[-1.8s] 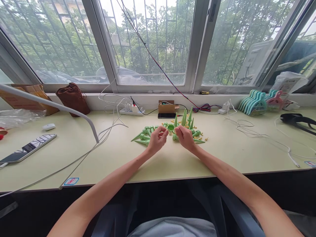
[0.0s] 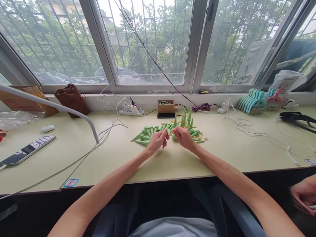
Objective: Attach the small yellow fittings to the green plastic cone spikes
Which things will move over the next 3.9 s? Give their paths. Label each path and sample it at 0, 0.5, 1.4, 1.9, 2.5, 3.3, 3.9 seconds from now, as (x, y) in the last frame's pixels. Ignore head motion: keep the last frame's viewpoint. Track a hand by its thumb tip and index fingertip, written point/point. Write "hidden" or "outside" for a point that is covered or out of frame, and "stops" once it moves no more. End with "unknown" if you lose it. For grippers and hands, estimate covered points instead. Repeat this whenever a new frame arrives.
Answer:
green plastic cone spike: (169, 131) (173, 139) (169, 130) (171, 136) (170, 132) (170, 132) (174, 140)
left hand: (168, 129)/(168, 140) (171, 135)/(168, 138) (166, 127)/(168, 140) (169, 131)/(170, 139) (171, 136)/(172, 133) (168, 130)/(172, 141) (172, 136)/(169, 141)

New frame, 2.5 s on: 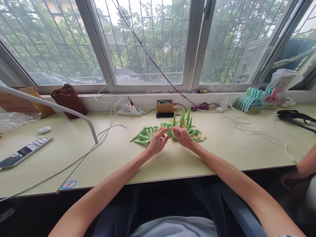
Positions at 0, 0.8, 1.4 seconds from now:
green plastic cone spike: (169, 132) (169, 132) (174, 140)
left hand: (170, 135)/(171, 133) (167, 130)/(171, 141) (171, 136)/(169, 141)

